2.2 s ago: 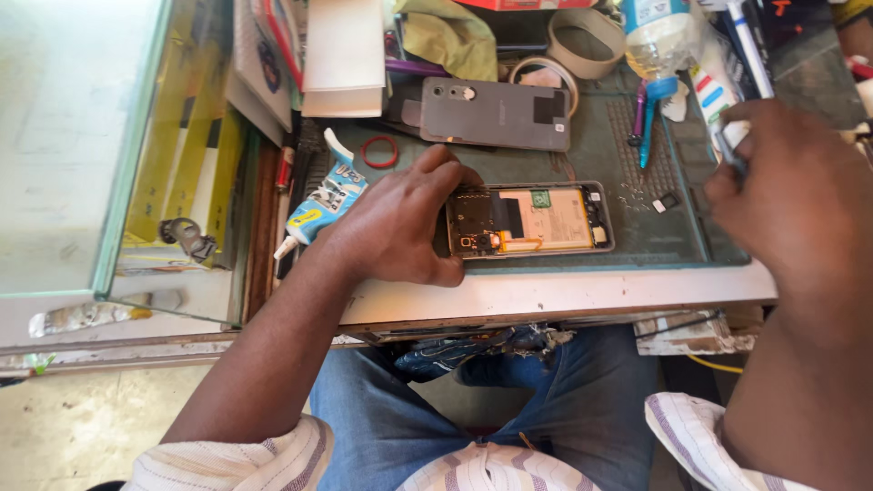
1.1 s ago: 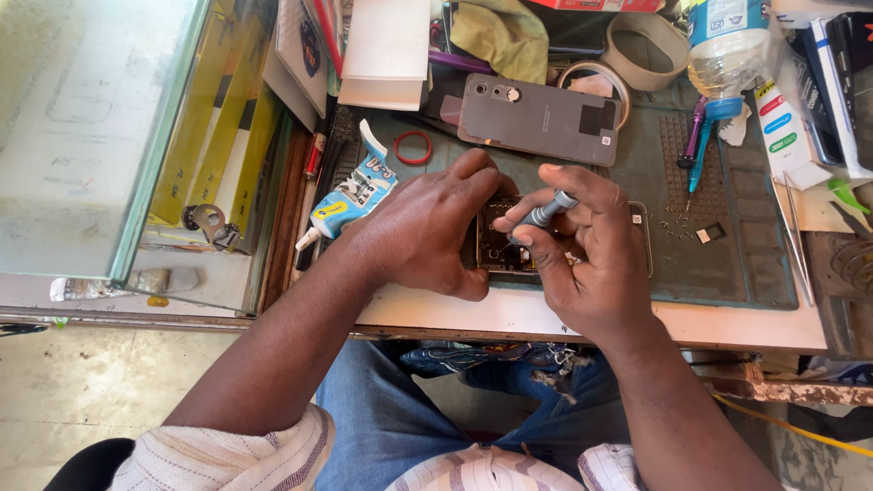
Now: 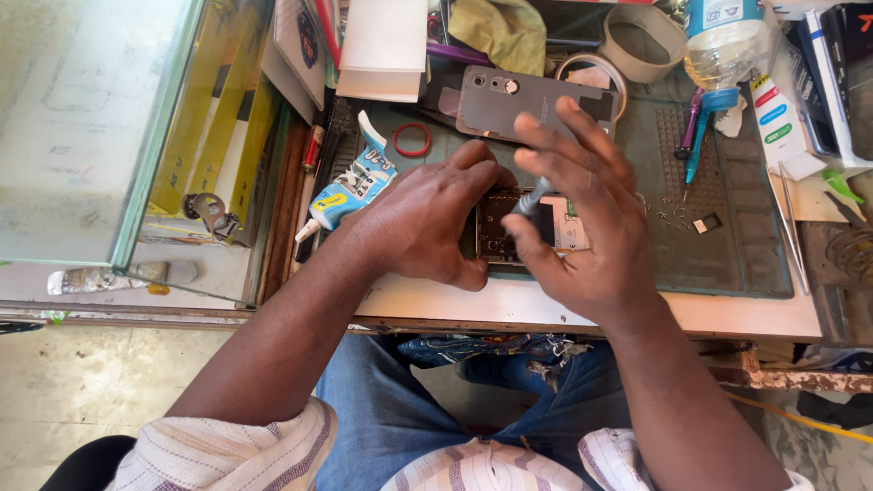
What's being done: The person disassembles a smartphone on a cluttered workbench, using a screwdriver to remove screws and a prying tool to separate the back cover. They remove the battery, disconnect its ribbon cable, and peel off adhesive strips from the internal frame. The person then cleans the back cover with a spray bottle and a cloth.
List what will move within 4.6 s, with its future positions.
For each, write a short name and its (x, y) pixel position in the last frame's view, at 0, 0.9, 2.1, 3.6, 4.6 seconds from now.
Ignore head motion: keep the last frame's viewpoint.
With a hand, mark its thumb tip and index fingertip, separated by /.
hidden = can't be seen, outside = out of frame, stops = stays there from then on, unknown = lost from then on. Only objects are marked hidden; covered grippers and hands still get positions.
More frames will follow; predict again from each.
grey precision screwdriver: (529, 202) (539, 207) (828, 173) (789, 228) (515, 293)
phone inner frame housing: (554, 226) (554, 226) (554, 226) (580, 233) (559, 234)
left hand: (477, 272)/(505, 184) (476, 274)/(506, 184) (483, 259)/(514, 178) (484, 251)/(506, 175) (494, 241)/(506, 173)
right hand: (521, 219)/(527, 165) (521, 223)/(542, 164) (785, 177)/(825, 163) (754, 227)/(746, 235) (537, 266)/(543, 273)

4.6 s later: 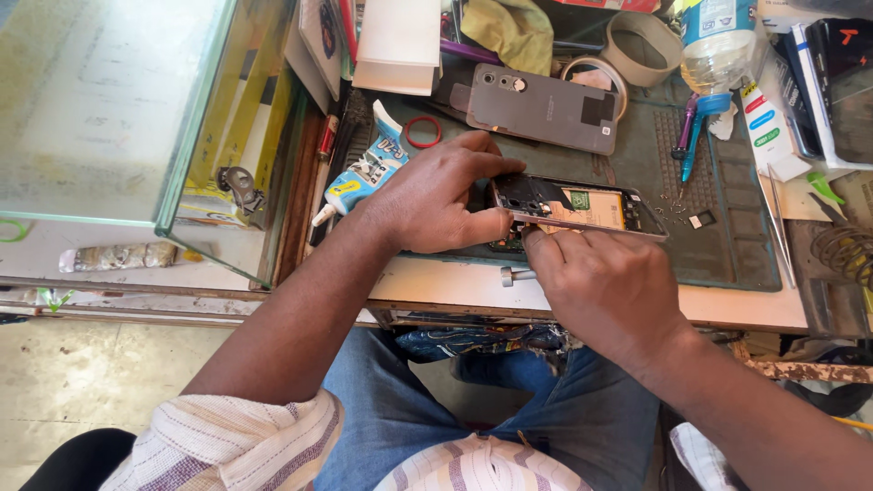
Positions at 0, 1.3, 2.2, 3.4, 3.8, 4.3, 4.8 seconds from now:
grey precision screwdriver: (525, 274) (687, 229) (638, 81) (794, 151) (759, 163) (757, 181) (757, 181)
phone inner frame housing: (576, 209) (581, 177) (549, 104) (555, 112) stops
left hand: (505, 225)/(516, 162) (503, 158)/(509, 158) (480, 155)/(459, 79) (511, 259)/(517, 176) (504, 254)/(513, 170) (507, 257)/(515, 169) (530, 243)/(543, 138)
right hand: (547, 249)/(552, 256) (654, 201)/(660, 171) (600, 91)/(623, 91) (777, 167)/(798, 134) (749, 185)/(773, 161) (608, 264)/(607, 184) (593, 270)/(595, 161)

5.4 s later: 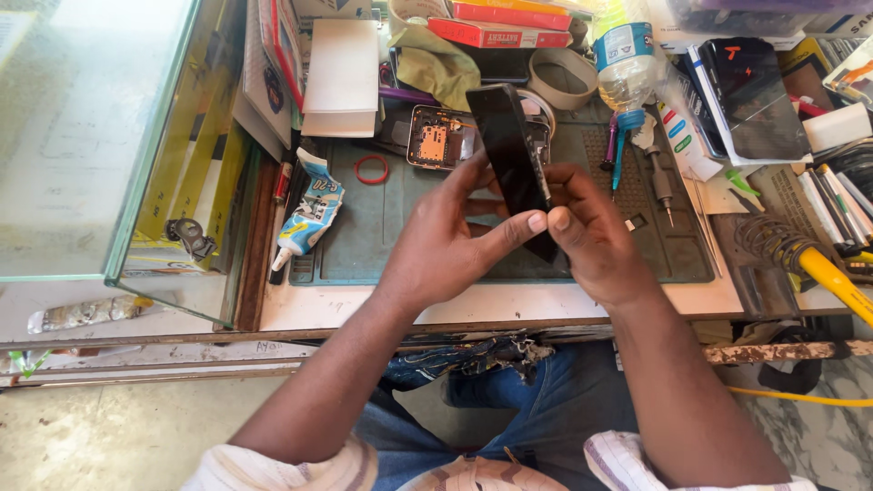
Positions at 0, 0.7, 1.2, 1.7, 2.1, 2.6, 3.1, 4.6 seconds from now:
smartphone body with exposed battery: (514, 170) (486, 176) (531, 187) (535, 197) (535, 200) (536, 193) (546, 185) (497, 203)
left hand: (539, 227)/(496, 146) (485, 225)/(502, 148) (544, 251)/(511, 150) (548, 254)/(501, 159) (548, 252)/(497, 156) (545, 253)/(494, 159) (552, 254)/(500, 144) (458, 195)/(528, 201)
right hand: (555, 216)/(530, 181) (480, 289)/(502, 170) (581, 219)/(566, 172) (569, 220)/(568, 190) (562, 219)/(567, 189) (564, 218)/(569, 196) (574, 221)/(574, 186) (540, 208)/(557, 199)

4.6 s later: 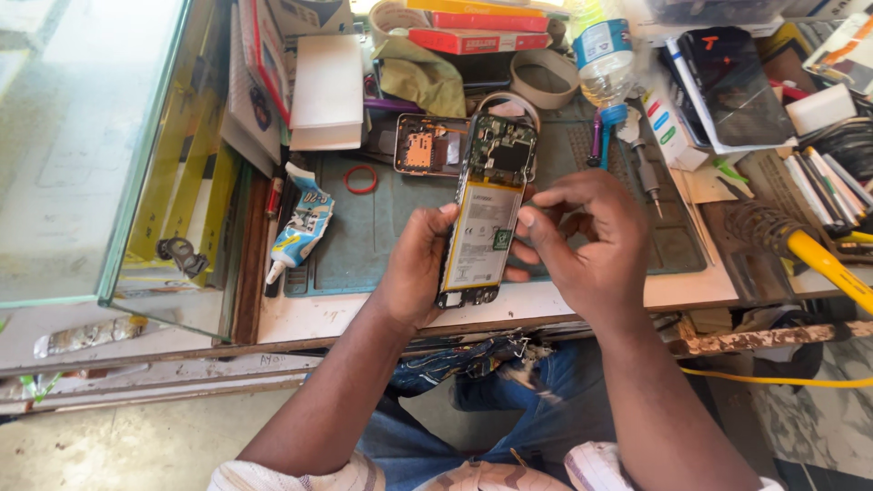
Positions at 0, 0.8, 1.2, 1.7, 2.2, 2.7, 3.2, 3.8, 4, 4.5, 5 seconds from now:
smartphone body with exposed battery: (487, 211) (491, 227) (492, 225) (504, 231) (491, 218) (487, 219) (484, 218) (484, 220) (480, 220) (487, 222) (475, 215)
left hand: (447, 206)/(518, 208) (457, 219)/(525, 232) (455, 220)/(524, 232) (484, 236)/(528, 215) (452, 211)/(515, 214) (453, 213)/(507, 224) (451, 211)/(509, 225) (452, 211)/(509, 227) (447, 211)/(510, 223) (473, 212)/(507, 212) (480, 222)/(511, 208)
right hand: (529, 215)/(545, 206) (524, 201)/(532, 193) (528, 205)/(542, 192) (540, 195)/(546, 188) (516, 241)/(541, 208) (501, 235)/(528, 224) (494, 249)/(526, 246) (497, 251)/(536, 259) (510, 246)/(529, 246) (503, 248)/(517, 247) (532, 225)/(534, 230)

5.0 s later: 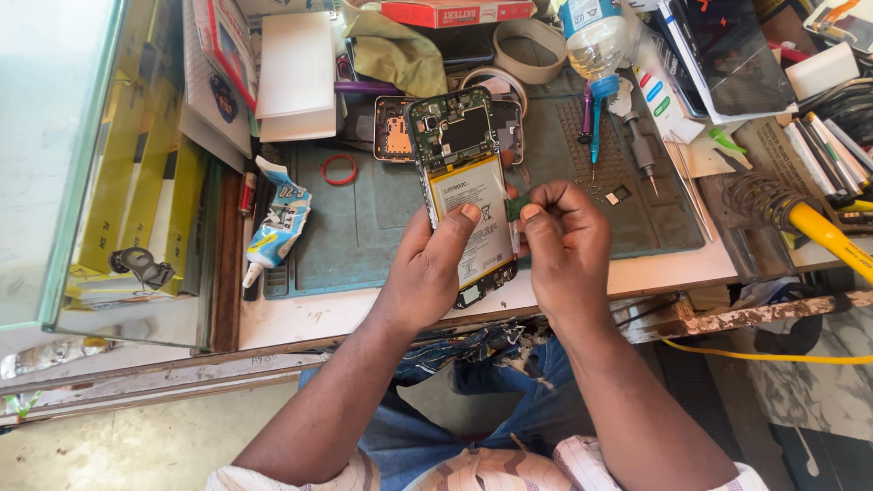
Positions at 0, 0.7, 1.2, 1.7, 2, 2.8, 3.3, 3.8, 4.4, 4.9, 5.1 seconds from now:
smartphone body with exposed battery: (464, 199) (493, 205) (464, 199) (466, 200) (469, 203) (479, 395) (464, 426) (467, 449) (490, 462) (504, 457) (494, 451)
left hand: (469, 207)/(502, 190) (499, 232)/(514, 197) (462, 209)/(496, 189) (464, 222)/(492, 197) (473, 225)/(501, 197) (498, 442)/(531, 378) (477, 467)/(498, 398) (481, 476)/(499, 426) outside/(524, 445) outside/(529, 441) (518, 477)/(527, 425)
right hand: (526, 206)/(528, 212) (523, 209)/(531, 209) (522, 216)/(535, 202) (522, 234)/(521, 230) (537, 239)/(538, 213) (530, 388)/(522, 377) (519, 425)/(507, 406) (517, 451)/(516, 437) (536, 473)/(538, 440) (537, 476)/(542, 464) (538, 467)/(542, 454)

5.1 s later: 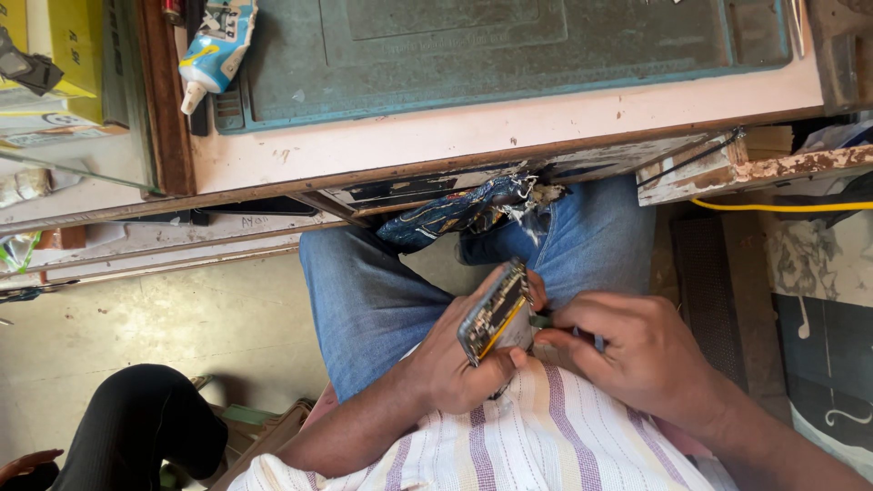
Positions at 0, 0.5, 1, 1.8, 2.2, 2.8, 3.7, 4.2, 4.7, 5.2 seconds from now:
smartphone body with exposed battery: (499, 325) (503, 318) (514, 325) (506, 332) (494, 324) (507, 361) (493, 365) (554, 330) (558, 333) (549, 340)
left hand: (523, 356)/(541, 302) (516, 355)/(533, 313) (527, 371)/(549, 324) (518, 371)/(530, 326) (525, 360)/(534, 320) (539, 456)/(532, 286) (464, 396)/(523, 333) (552, 349)/(543, 336) (543, 332)/(532, 340) (539, 332)/(531, 339)
right hand: (548, 341)/(554, 329) (558, 323)/(559, 313) (565, 327)/(566, 313) (541, 360)/(551, 347) (530, 342)/(544, 321) (562, 328)/(569, 313) (581, 362)/(582, 344) (589, 346)/(579, 324) (580, 363)/(575, 349) (579, 350)/(589, 310)

